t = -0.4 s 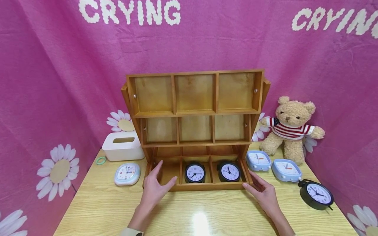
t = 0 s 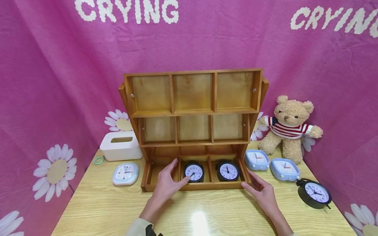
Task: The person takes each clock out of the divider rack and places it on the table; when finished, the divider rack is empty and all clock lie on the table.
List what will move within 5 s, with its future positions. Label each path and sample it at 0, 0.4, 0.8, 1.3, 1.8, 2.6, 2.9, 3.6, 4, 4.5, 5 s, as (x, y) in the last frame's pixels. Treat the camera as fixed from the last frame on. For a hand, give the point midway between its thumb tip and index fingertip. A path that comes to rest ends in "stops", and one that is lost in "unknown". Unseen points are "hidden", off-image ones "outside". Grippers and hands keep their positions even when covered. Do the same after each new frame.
black round alarm clock: (194, 172) (194, 172) (194, 172) (195, 171) (196, 171) (197, 169) (197, 168) (193, 165) (185, 169) (170, 178) (149, 180)
left hand: (186, 166) (195, 165) (198, 167) (200, 173) (201, 177) (200, 170) (200, 166) (197, 164) (189, 166) (175, 175) (154, 177)

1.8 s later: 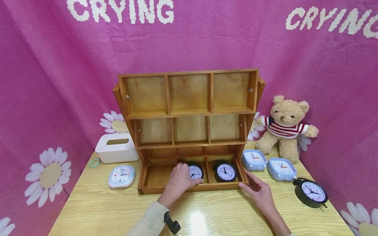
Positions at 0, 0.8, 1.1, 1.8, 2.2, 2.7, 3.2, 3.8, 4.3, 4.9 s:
black round alarm clock: (194, 172) (194, 171) (194, 169) (190, 166) (182, 170) (167, 180) (145, 183) (119, 184) (97, 178) (90, 180)
left hand: (198, 178) (197, 172) (198, 167) (194, 165) (186, 168) (172, 177) (150, 179) (125, 180) (104, 175) (96, 176)

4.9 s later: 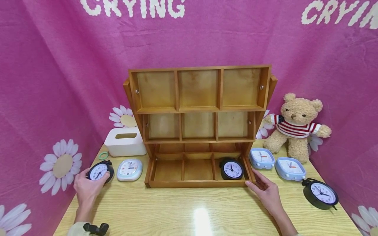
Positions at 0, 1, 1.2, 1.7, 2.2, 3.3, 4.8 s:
left hand: (105, 169) (106, 169) (107, 168) (110, 161) (130, 159) (177, 160) (231, 166)

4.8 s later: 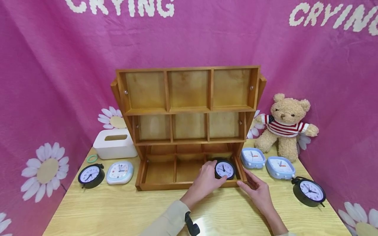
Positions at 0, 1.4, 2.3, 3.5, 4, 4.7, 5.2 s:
black round alarm clock: (224, 169) (225, 168) (223, 165) (206, 176) (188, 179) (155, 188) (125, 198)
left hand: (223, 166) (227, 170) (224, 165) (208, 174) (192, 177) (159, 185) (131, 194)

